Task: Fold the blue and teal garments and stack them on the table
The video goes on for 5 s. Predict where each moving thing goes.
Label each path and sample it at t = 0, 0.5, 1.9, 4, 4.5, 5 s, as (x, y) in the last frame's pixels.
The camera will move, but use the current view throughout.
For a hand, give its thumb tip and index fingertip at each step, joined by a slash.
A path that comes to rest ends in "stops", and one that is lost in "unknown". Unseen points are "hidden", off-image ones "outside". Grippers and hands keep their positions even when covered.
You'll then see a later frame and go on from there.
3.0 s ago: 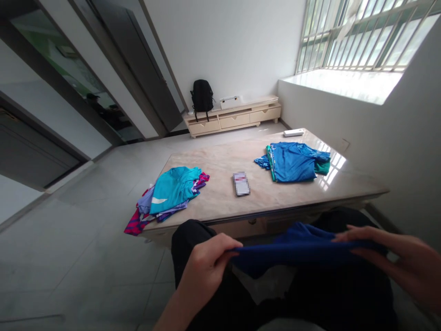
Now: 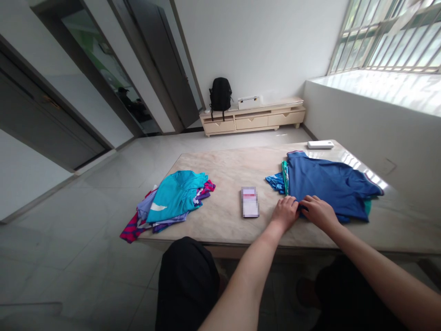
teal garment: (177, 193) (177, 193) (177, 193) (277, 279) (277, 290) (264, 271)
left hand: (300, 210)/(298, 203) (301, 210)/(299, 202) (191, 207)/(188, 200) (258, 251)/(255, 239) (268, 263)/(266, 264) (252, 240)/(251, 244)
right hand: (304, 208)/(300, 207) (302, 209)/(298, 210) (303, 201)/(302, 189) unknown

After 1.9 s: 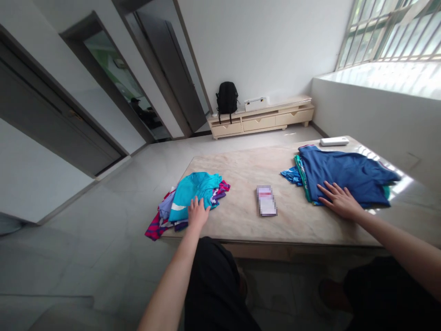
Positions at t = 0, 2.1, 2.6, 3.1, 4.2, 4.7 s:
teal garment: (194, 192) (301, 273) (301, 285) (287, 265) (310, 236) (304, 251)
left hand: (209, 206)/(205, 199) (280, 245)/(275, 235) (292, 256)/(290, 258) (275, 234)/(273, 239) (270, 254)/(267, 254) (296, 256)/(288, 231)

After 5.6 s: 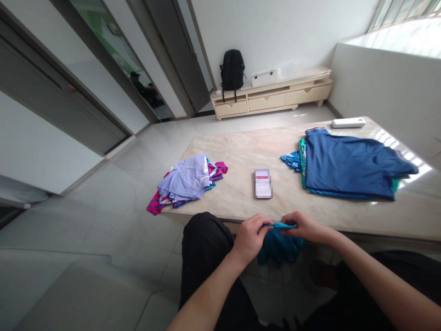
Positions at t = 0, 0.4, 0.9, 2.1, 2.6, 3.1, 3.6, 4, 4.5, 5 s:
teal garment: (280, 244) (277, 243) (280, 244) (283, 242) (282, 245) (284, 245) (281, 242) (282, 241) (283, 242) (281, 278)
left hand: (271, 228)/(274, 228) (265, 224)/(271, 222) (266, 230)/(276, 232) (277, 246)/(279, 240) (274, 237)/(278, 236) (273, 239)/(279, 240) (269, 233)/(272, 231) (272, 235)/(273, 234) (271, 243)/(271, 247) (232, 291)/(231, 298)
right hand: (282, 234)/(282, 234) (283, 233)/(286, 233) (284, 232)/(286, 233) (286, 228)/(290, 231) (283, 228)/(289, 232) (285, 229)/(290, 231) (284, 226)/(290, 230) (283, 226)/(290, 230) (289, 234)/(290, 231) (313, 227)/(309, 223)

